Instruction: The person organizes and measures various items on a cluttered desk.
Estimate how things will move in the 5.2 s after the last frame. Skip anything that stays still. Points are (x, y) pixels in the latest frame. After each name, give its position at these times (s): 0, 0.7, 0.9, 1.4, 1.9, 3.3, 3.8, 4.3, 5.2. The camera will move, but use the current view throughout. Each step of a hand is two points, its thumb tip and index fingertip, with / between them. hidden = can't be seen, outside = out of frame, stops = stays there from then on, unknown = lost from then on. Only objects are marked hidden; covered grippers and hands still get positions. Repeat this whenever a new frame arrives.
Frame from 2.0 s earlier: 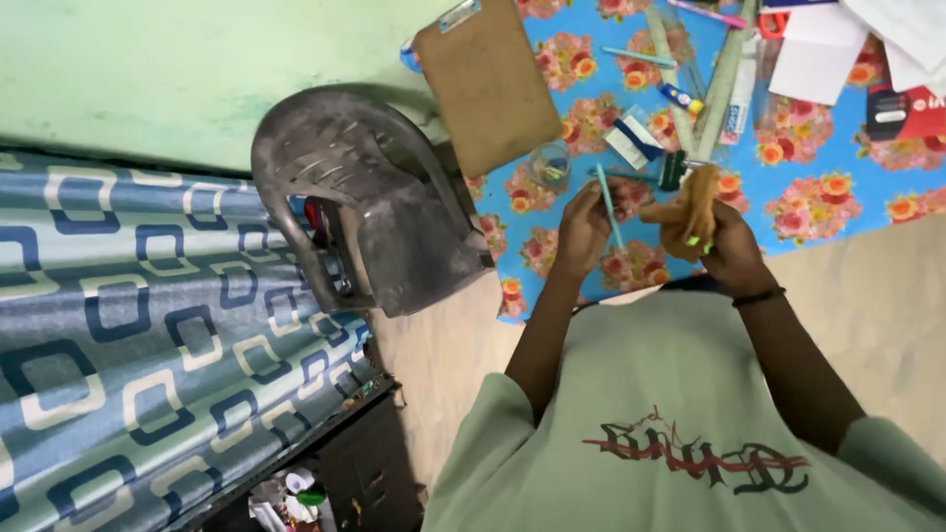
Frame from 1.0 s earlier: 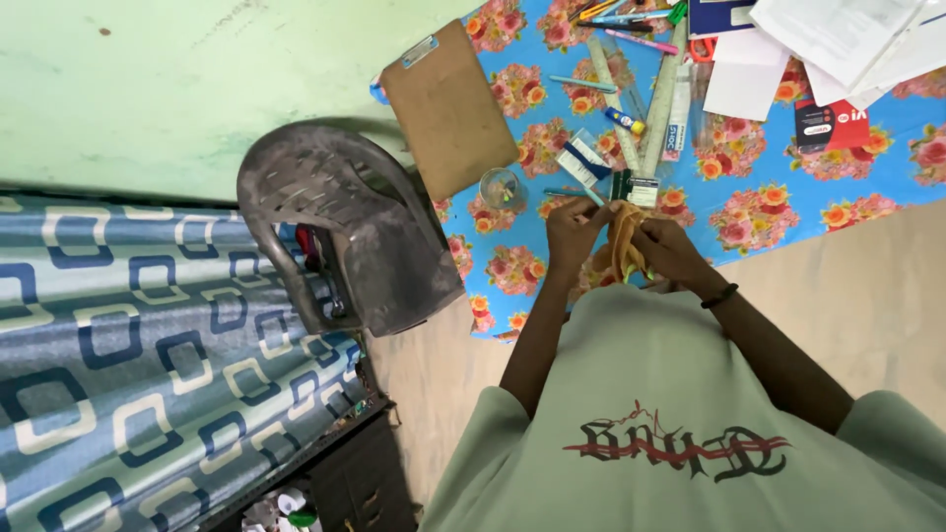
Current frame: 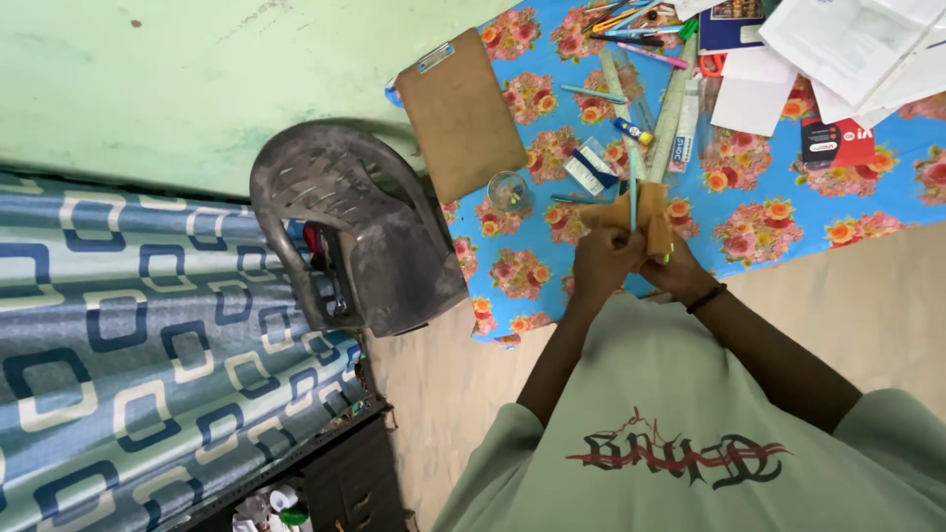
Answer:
orange cloth: (639, 219) (651, 218) (656, 214) (646, 208) (603, 239) (639, 260) (657, 257) (672, 253) (744, 243)
light blue pen: (633, 199) (652, 236) (654, 244) (647, 241) hidden hidden hidden hidden hidden
dark teal pen: (578, 199) (578, 199) (578, 199) (578, 199) (578, 199) (578, 199) (578, 199) (578, 199) (628, 209)
left hand: (643, 233)/(635, 246) (650, 265)/(638, 276) (651, 273)/(644, 296) (649, 269)/(656, 286) (612, 268)/(616, 261) (514, 207)/(516, 219) (502, 196)/(509, 210) (512, 208)/(517, 199) (600, 216)/(594, 210)
right hand: (648, 217)/(629, 217) (677, 200)/(660, 194) (679, 193)/(662, 192) (656, 196)/(642, 195) (607, 228)/(599, 243) (645, 252)/(645, 264) (663, 241)/(657, 257) (691, 229)/(673, 246) (773, 218)/(754, 217)

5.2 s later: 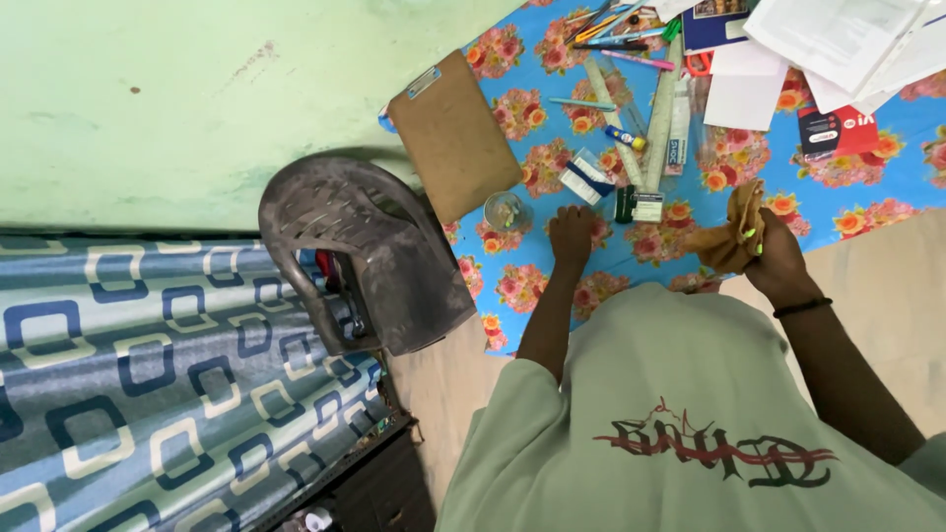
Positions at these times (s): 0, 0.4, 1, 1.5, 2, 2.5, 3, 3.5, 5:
orange cloth: (732, 232) (675, 224) (691, 186) (666, 193) (657, 180) (654, 197) (635, 216) (611, 232) (640, 220)
dark teal pen: (599, 215) (614, 219) (643, 233) (614, 201) (633, 235) (614, 211) (598, 201) (600, 228) (504, 211)
left hand: (590, 219)/(584, 214) (600, 210)/(624, 225) (648, 234)/(651, 244) (611, 213)/(622, 228) (639, 240)/(638, 249) (618, 211)/(608, 210) (615, 191)/(587, 199) (586, 202)/(572, 223) (502, 216)/(502, 202)
right hand: (757, 204)/(739, 206) (698, 214)/(673, 215) (709, 173)/(687, 175) (694, 172)/(670, 170) (679, 168)/(665, 176) (679, 176)/(640, 173) (643, 210)/(615, 193) (608, 229)/(592, 221) (652, 191)/(632, 193)

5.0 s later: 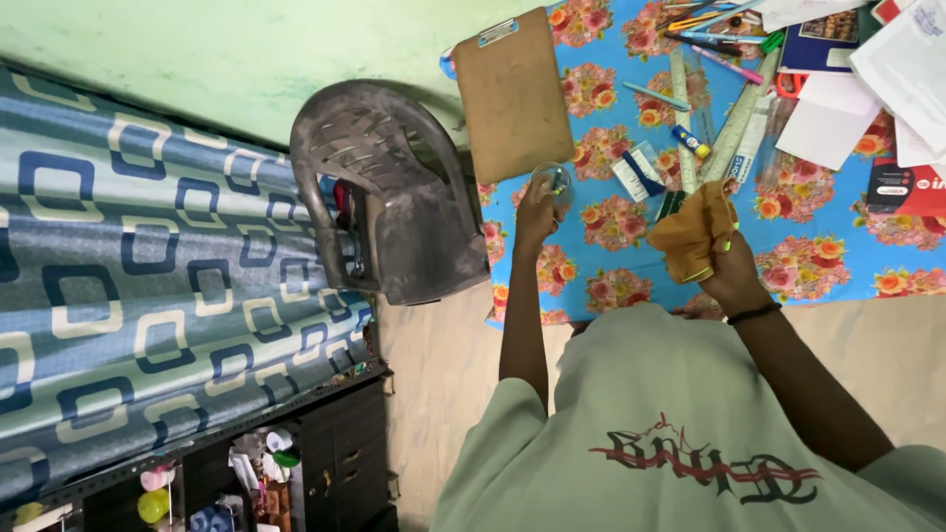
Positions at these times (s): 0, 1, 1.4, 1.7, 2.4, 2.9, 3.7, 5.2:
orange cloth: (695, 232) (771, 213) (832, 214) (828, 223) (842, 197) (867, 205) (883, 227) (797, 238)
pale blue pen: (656, 96) (656, 96) (656, 96) (695, 110) (827, 157) (867, 202) (893, 241) (829, 194)
left hand: (551, 190)/(554, 175) (672, 147)/(673, 140) (687, 124)/(702, 95) (678, 118)/(686, 102) (802, 173)/(801, 164) (872, 199)/(857, 196) (886, 241)/(863, 240) (834, 171)/(812, 185)
right hand: (718, 206)/(696, 202) (836, 205)/(797, 172) (899, 207)/(863, 181) (892, 210)/(851, 186) (901, 176)/(849, 152) (867, 201)/(864, 186) (892, 234)/(872, 213) (827, 213)/(805, 195)

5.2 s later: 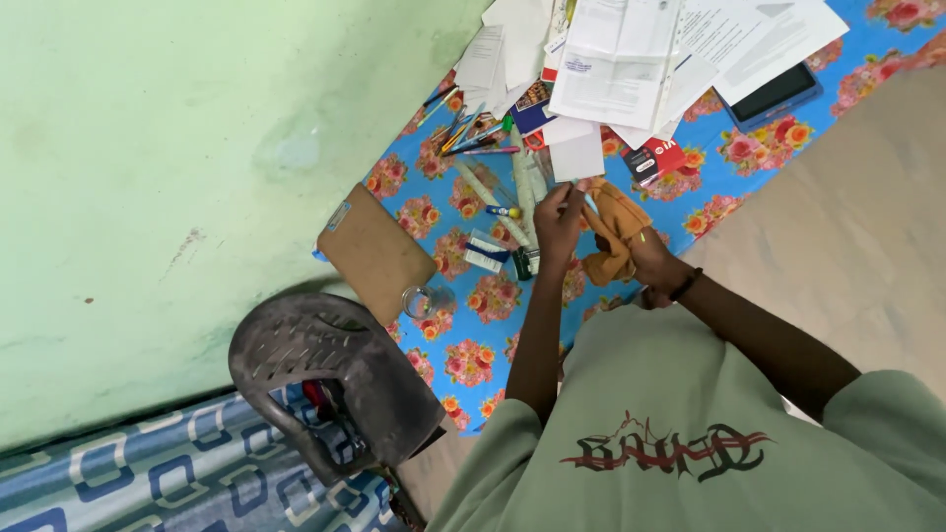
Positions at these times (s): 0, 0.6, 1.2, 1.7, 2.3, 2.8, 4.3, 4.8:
orange cloth: (615, 232) (597, 239) (563, 270) (504, 320) (525, 317) (565, 270) (596, 227) (596, 227)
pale blue pen: (590, 204) (590, 228) (537, 245) (476, 289) (456, 294) hidden hidden hidden
left hand: (586, 185)/(587, 198) (565, 186)/(569, 194) (513, 225)/(519, 236) (497, 294)/(499, 298) (455, 292)/(467, 301) (461, 303)/(453, 305) (529, 311)/(509, 310) (468, 238)/(449, 224)
right hand: (614, 206)/(597, 201) (614, 243)/(587, 201) (574, 273)/(561, 249) (526, 318)/(520, 308) (549, 303)/(544, 304) (582, 262)/(586, 266) (528, 152)/(524, 143) (522, 163)/(522, 151)

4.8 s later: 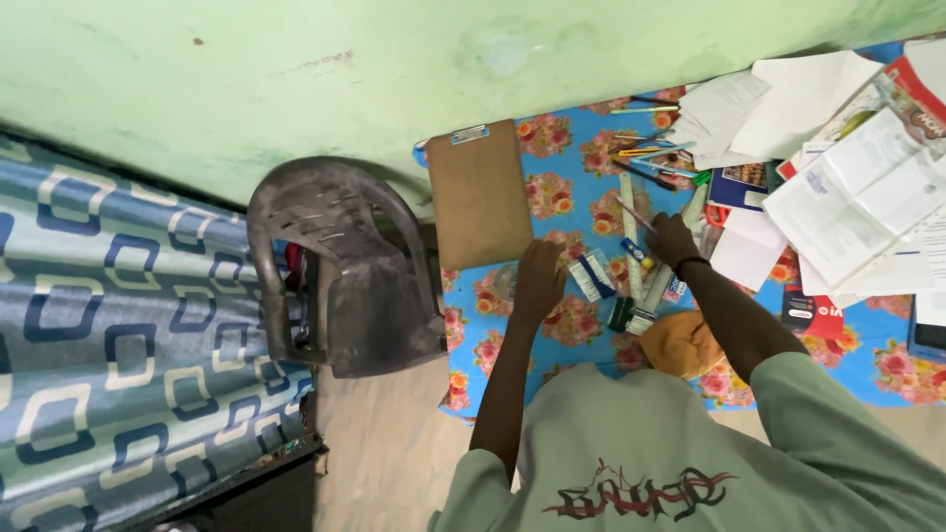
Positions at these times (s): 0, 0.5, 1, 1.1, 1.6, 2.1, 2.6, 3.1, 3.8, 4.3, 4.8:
pink pen: (636, 216) (601, 244) (490, 301) (490, 301) hidden hidden hidden hidden hidden hidden hidden
clear plastic cup: (507, 282) (507, 282) (507, 282) (507, 282) (511, 327) (507, 328) (525, 327) (533, 334) stops
left hand: (564, 268)/(561, 243) (613, 249)/(607, 234) (508, 286)/(500, 284) (506, 288)/(499, 278) (526, 316)/(514, 292) (539, 316)/(503, 287) (561, 318)/(532, 291) (562, 328)/(534, 295) (551, 360)/(528, 297) (553, 347)/(534, 298) (549, 341)/(538, 294)
right hand: (647, 233)/(655, 223) (614, 259)/(616, 254) (604, 304)/(605, 298) (607, 304)/(606, 297) (542, 309)/(542, 263) (518, 324)/(516, 264) (549, 335)/(535, 283) (544, 340)/(538, 290) (545, 337)/(534, 301) (544, 321)/(535, 294) (546, 342)/(536, 297)

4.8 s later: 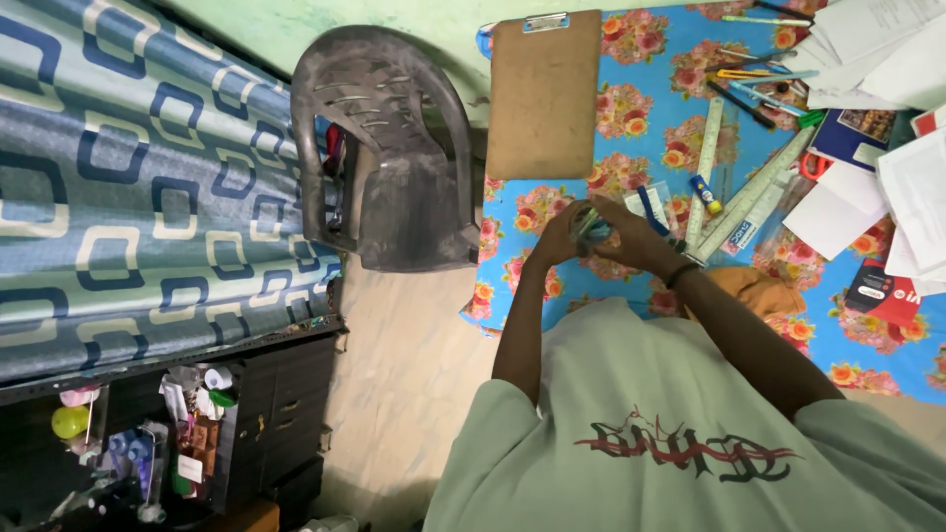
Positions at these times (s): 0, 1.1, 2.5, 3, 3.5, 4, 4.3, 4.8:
black pen: (742, 105) (742, 105) (638, 133) (571, 187) (574, 209) (582, 237) (594, 233) (586, 233)
clear plastic cup: (591, 228) (576, 226) (576, 226) (576, 226) (576, 226) (577, 241) (586, 235) (584, 237)
left hand: (591, 252)/(591, 202) (535, 177)/(539, 172) (594, 187)/(597, 173) (589, 203)/(592, 202) (562, 190)/(562, 185) (570, 225)/(576, 213) stops
right hand: (592, 249)/(592, 199) (747, 140)/(754, 118) (659, 170)/(647, 168) (594, 218)/(597, 236) (622, 207)/(615, 212) (638, 223)/(633, 218) (610, 245)/(606, 228) (597, 242)/(587, 237)

